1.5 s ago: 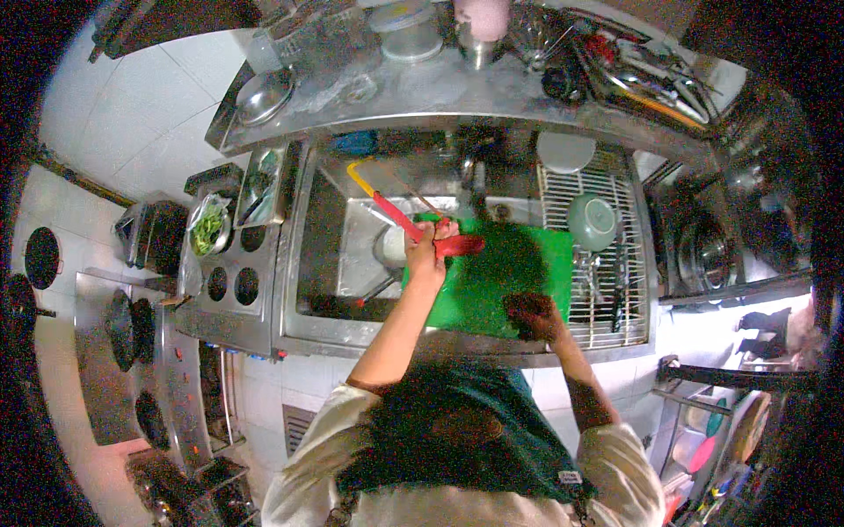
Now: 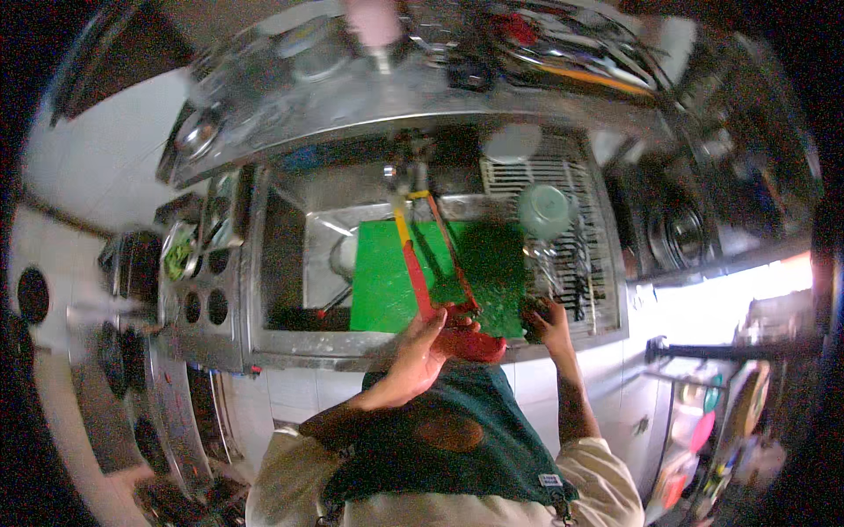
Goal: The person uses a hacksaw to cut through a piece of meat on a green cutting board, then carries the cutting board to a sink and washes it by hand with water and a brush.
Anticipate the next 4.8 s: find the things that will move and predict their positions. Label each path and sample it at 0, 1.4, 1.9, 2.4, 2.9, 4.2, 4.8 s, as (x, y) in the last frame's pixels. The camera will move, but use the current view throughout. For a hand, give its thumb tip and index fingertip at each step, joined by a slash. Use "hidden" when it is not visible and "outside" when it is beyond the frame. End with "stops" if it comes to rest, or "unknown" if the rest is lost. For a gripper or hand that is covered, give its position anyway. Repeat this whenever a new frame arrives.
red and yellow hacksaw: (425, 283) (570, 248) (576, 254) stops
green cutting board: (438, 277) (438, 277) (438, 277) (438, 277) (440, 281) (405, 279) (403, 290)
dark steel wool scourer: (533, 320) (568, 376) (567, 379) (566, 372) (532, 350) (220, 206) (220, 206)
left hand: (439, 312)/(453, 305) (577, 271)/(579, 274) (575, 286)/(574, 285) (474, 263)/(469, 257) (366, 273)/(372, 280) (362, 269)/(367, 273) (356, 281)/(364, 278)
right hand: (530, 314)/(538, 299) (566, 359)/(560, 370) (570, 360)/(563, 367) (568, 350)/(562, 360) (530, 332)/(529, 340) (231, 234)/(216, 222) (230, 233)/(224, 211)

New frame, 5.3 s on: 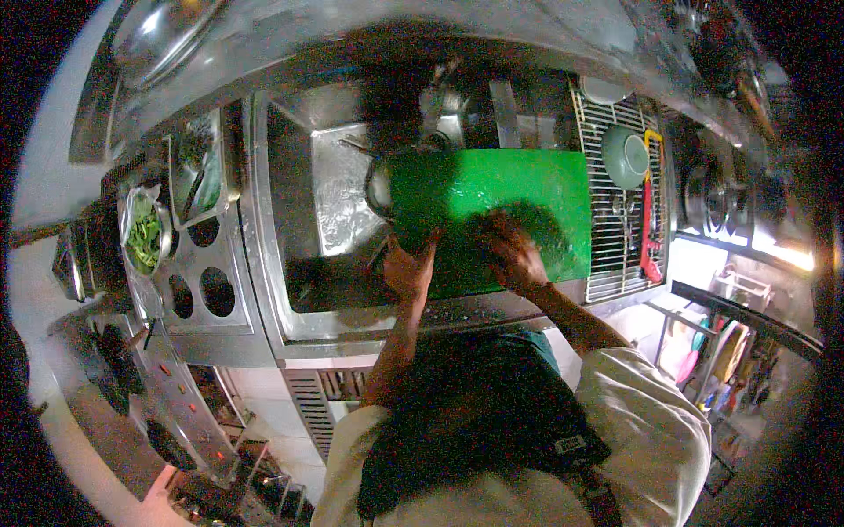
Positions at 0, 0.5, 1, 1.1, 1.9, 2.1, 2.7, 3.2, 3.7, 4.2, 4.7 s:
green cutting board: (488, 219) (474, 215) (462, 215) (468, 214) (456, 216) (467, 212) (471, 211) (475, 214) (471, 207) stops
green scouring pad: (493, 237) (528, 187) (546, 207) (543, 184) (546, 178) (473, 180) (378, 212) (433, 269) (512, 247) (477, 252) (382, 197)
left hand: (437, 239)/(401, 227) (418, 224)/(392, 222) (413, 225)/(391, 223) (414, 223)/(391, 222) (405, 222)/(386, 215) (406, 222)/(385, 215) (412, 232)/(397, 217) (364, 219)/(378, 215) (387, 212)/(392, 210) (374, 209)/(378, 214) (369, 216)/(371, 223)
right hand: (495, 228)/(490, 202) (518, 196)/(525, 167) (532, 217)/(541, 192) (526, 202)/(541, 179) (534, 179)/(535, 157) (469, 183)/(465, 164) (390, 218)/(384, 193) (430, 241)/(424, 215) (499, 259)/(501, 236) (481, 258)/(477, 237) (393, 196)/(389, 174)

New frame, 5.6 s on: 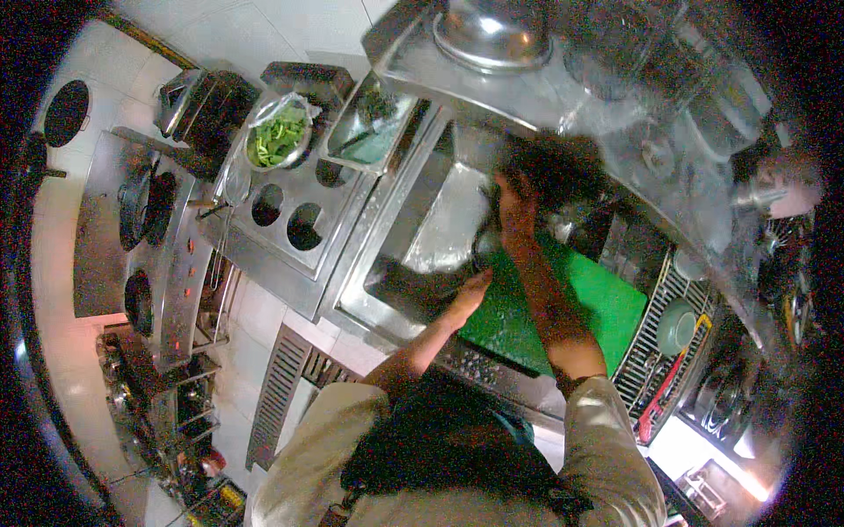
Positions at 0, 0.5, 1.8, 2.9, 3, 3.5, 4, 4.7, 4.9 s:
green cutting board: (554, 310) (564, 312) (558, 294) (555, 292) (557, 291) (548, 289) (540, 289) (551, 296) (537, 297)
steel faucet spout: (593, 192) (598, 200) (658, 280) stops
left hand: (485, 284)/(488, 273) (504, 279)/(496, 261) (504, 268)/(491, 251) (495, 237)/(473, 251) (500, 235)/(476, 249) (486, 241)/(470, 257) (512, 256)/(496, 239) (508, 233)/(486, 219) (467, 272)/(460, 264)
right hand: (500, 177)/(503, 167) (586, 190)/(572, 183) (601, 269)/(590, 263) (594, 297)/(618, 290) (585, 282)/(610, 274) (598, 277)/(616, 256) (635, 279)/(635, 281) (635, 279)/(637, 276) (625, 266)/(626, 266)

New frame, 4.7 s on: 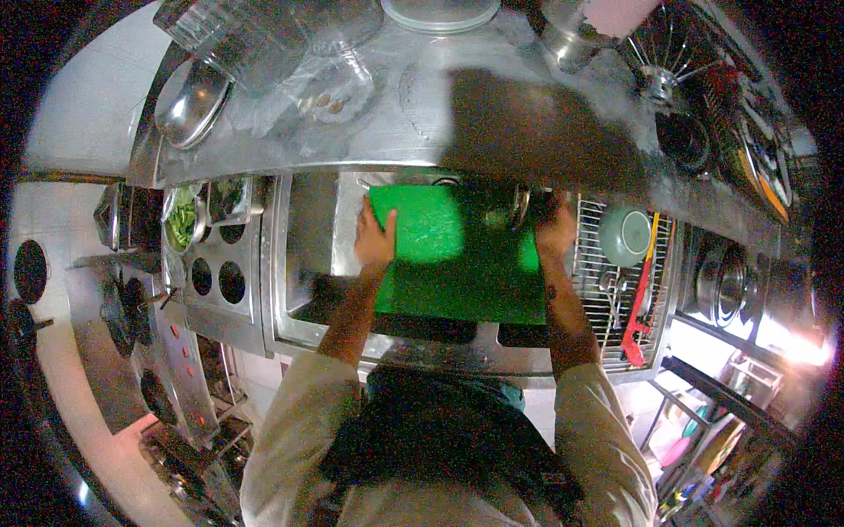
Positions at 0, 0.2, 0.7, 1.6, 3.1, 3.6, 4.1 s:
green cutting board: (459, 254) (448, 260) (449, 250) (448, 244) (315, 281) (321, 270) (340, 285)
left hand: (391, 212)/(370, 208) (370, 265)/(368, 259) (367, 270)/(365, 261) (348, 252)/(353, 249) (228, 362)/(225, 345) (234, 358)/(228, 342) (246, 405)/(233, 388)
right hand: (548, 199)/(553, 193) (533, 188)/(538, 188) (468, 212)/(481, 191) (530, 198)/(530, 191) (448, 209)/(449, 206) (447, 216)/(447, 211) (462, 248)/(462, 239)

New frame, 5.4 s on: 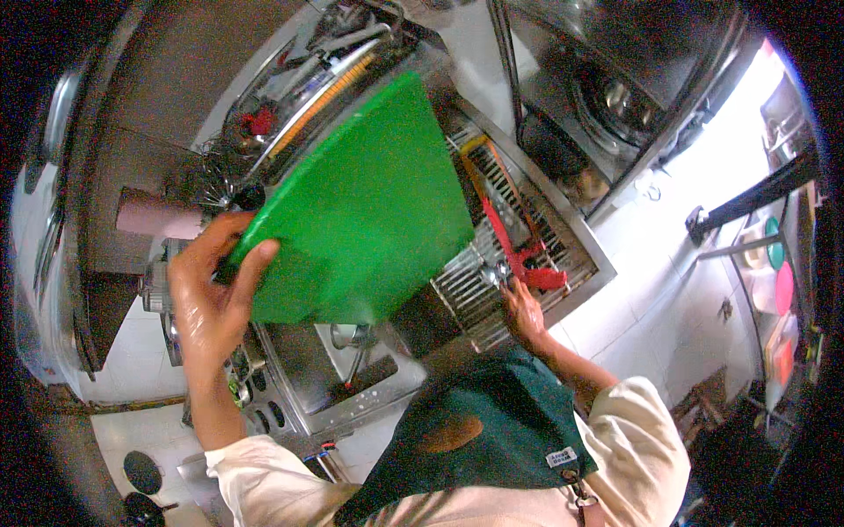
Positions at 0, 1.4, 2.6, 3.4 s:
red and yellow hacksaw: (501, 224) (508, 213) (520, 193) (520, 193)
green cutting board: (363, 211) (378, 204) (395, 185) (411, 171)
large black-handled knife: (514, 224) hidden (522, 227) (434, 316)
left hand: (266, 243)/(253, 234) (298, 209)/(293, 201) (312, 180)/(294, 169) (365, 351)/(369, 352)
right hand: (509, 302)/(499, 288) (538, 256)/(537, 231) (533, 267)/(543, 239) (480, 342)/(483, 331)

